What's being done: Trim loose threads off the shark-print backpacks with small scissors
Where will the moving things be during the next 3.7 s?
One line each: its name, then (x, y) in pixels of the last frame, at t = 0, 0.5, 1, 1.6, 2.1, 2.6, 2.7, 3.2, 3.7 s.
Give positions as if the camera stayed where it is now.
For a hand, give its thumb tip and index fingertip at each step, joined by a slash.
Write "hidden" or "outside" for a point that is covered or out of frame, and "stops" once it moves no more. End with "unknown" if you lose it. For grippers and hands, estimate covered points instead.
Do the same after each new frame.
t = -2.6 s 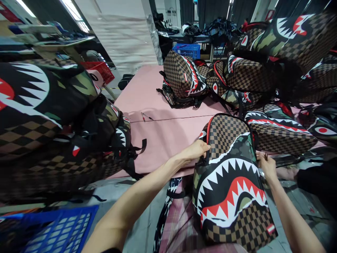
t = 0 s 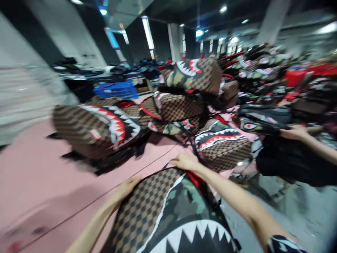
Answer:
shark-print checkered and camo backpack: (171, 218) outside outside outside outside outside outside outside outside
small thread scissors: hidden outside outside (192, 250) (179, 240) (182, 227) (182, 231) (183, 223) (181, 220)
right hand: (170, 160)/(176, 166) outside outside outside/(178, 246) (174, 251)/(177, 244) (180, 237)/(184, 234) (180, 238)/(181, 238) (178, 231)/(181, 236) (176, 230)/(178, 235)

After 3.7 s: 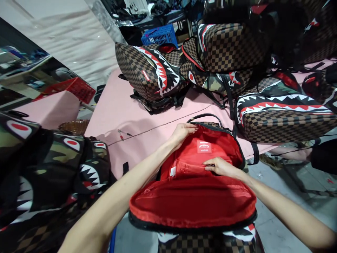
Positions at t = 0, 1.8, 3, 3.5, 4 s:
shark-print checkered and camo backpack: (197, 188) (212, 235) outside (235, 190) (215, 185)
left hand: (197, 132)/(198, 128) (169, 215)/(175, 226) (130, 140)/(126, 152) unknown
right hand: (205, 169)/(205, 173) (257, 231)/(219, 200) outside (268, 147)/(263, 151) (245, 152)/(241, 154)

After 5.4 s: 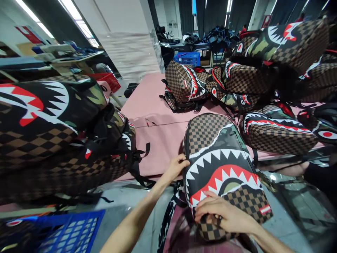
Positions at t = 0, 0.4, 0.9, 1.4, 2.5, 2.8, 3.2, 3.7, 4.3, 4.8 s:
shark-print checkered and camo backpack: (224, 176) (204, 187) (213, 195) (211, 197) (201, 180) stops
small thread scissors: (217, 220) (221, 198) (225, 174) (225, 188) hidden hidden (230, 217) (212, 210) (211, 208) (210, 208)
left hand: (188, 162)/(184, 166) (226, 150)/(217, 155) (220, 165)/(223, 162) (212, 186)/(233, 156) (197, 224)/(201, 231) (194, 228)/(199, 236) (199, 226)/(203, 231) (198, 225)/(204, 229) (200, 222)/(203, 225) (200, 224)/(204, 225)
right hand: (209, 222)/(196, 227) (280, 215)/(252, 209) (231, 182)/(223, 180) (226, 207)/(227, 207) (221, 228)/(215, 227) (219, 231)/(211, 229) (224, 229)/(219, 204) (218, 211)/(219, 211) stops

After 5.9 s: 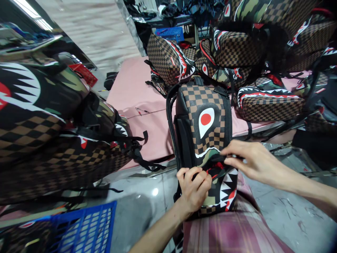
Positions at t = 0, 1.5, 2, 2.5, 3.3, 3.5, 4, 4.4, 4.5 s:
shark-print checkered and camo backpack: (204, 148) (193, 153) (181, 157) (223, 139) (222, 152) (220, 150) (218, 145) stops
small thread scissors: (226, 157) hidden (225, 137) (252, 163) (228, 156) (234, 159) (235, 161) hidden hidden
left hand: (205, 176)/(211, 178) (175, 155)/(164, 138) unknown
right hand: (227, 158)/(221, 155) (225, 145)/(215, 147) (223, 137)/(213, 139) (252, 156)/(233, 150) (233, 157)/(221, 155) (235, 160)/(222, 154) (234, 163)/(225, 160) (229, 167)/(225, 173) (227, 171)/(226, 179)

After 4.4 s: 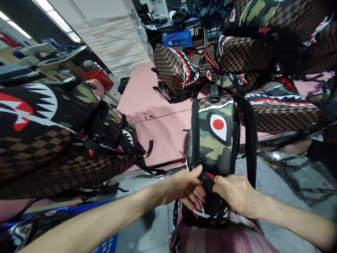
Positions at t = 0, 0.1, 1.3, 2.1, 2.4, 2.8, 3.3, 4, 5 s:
shark-print checkered and camo backpack: (215, 160) (213, 162) (214, 151) (215, 154) (215, 156) (215, 158) (214, 155) (211, 154) (210, 156)
small thread scissors: hidden hidden (219, 178) (214, 179) (214, 179) (214, 181) (212, 179) (213, 179) (210, 179)
left hand: (205, 167)/(205, 200) (206, 168)/(205, 202) (214, 181)/(215, 184) (211, 181)/(215, 182) (211, 181)/(215, 183) (211, 182)/(214, 183) (210, 181)/(213, 183) (208, 180)/(210, 184) (208, 182)/(210, 185)
right hand: (220, 190)/(216, 196) (217, 195)/(216, 202) (224, 181)/(222, 174) (221, 179)/(220, 179) (223, 183)/(219, 180) (223, 182)/(219, 181) (221, 180)/(218, 177) (219, 180)/(220, 176) (219, 179)/(223, 186)

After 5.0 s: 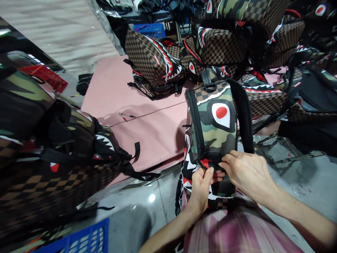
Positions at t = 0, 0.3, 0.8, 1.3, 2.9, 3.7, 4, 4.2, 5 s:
shark-print checkered and camo backpack: (213, 142) (213, 142) (213, 142) (213, 143) (218, 124) (216, 132) (215, 132) (210, 133) (213, 126)
small thread scissors: (216, 164) (216, 165) (224, 158) hidden (234, 106) (235, 111) (222, 115) (220, 114) (209, 106)
left hand: (216, 166)/(217, 170) (216, 166)/(216, 171) (215, 166)/(217, 170) (217, 167)/(218, 171) (242, 135)/(237, 139) (210, 141)/(217, 140) (211, 116)/(213, 115) (209, 106)/(206, 105) (204, 95)/(205, 100)
right hand: (225, 161)/(230, 167) (227, 163)/(229, 168) (229, 158)/(226, 156) (215, 163)/(210, 163) (227, 106)/(227, 108) (225, 109)/(223, 116) (215, 114)/(214, 119) (214, 113)/(213, 118) (213, 107)/(212, 107)

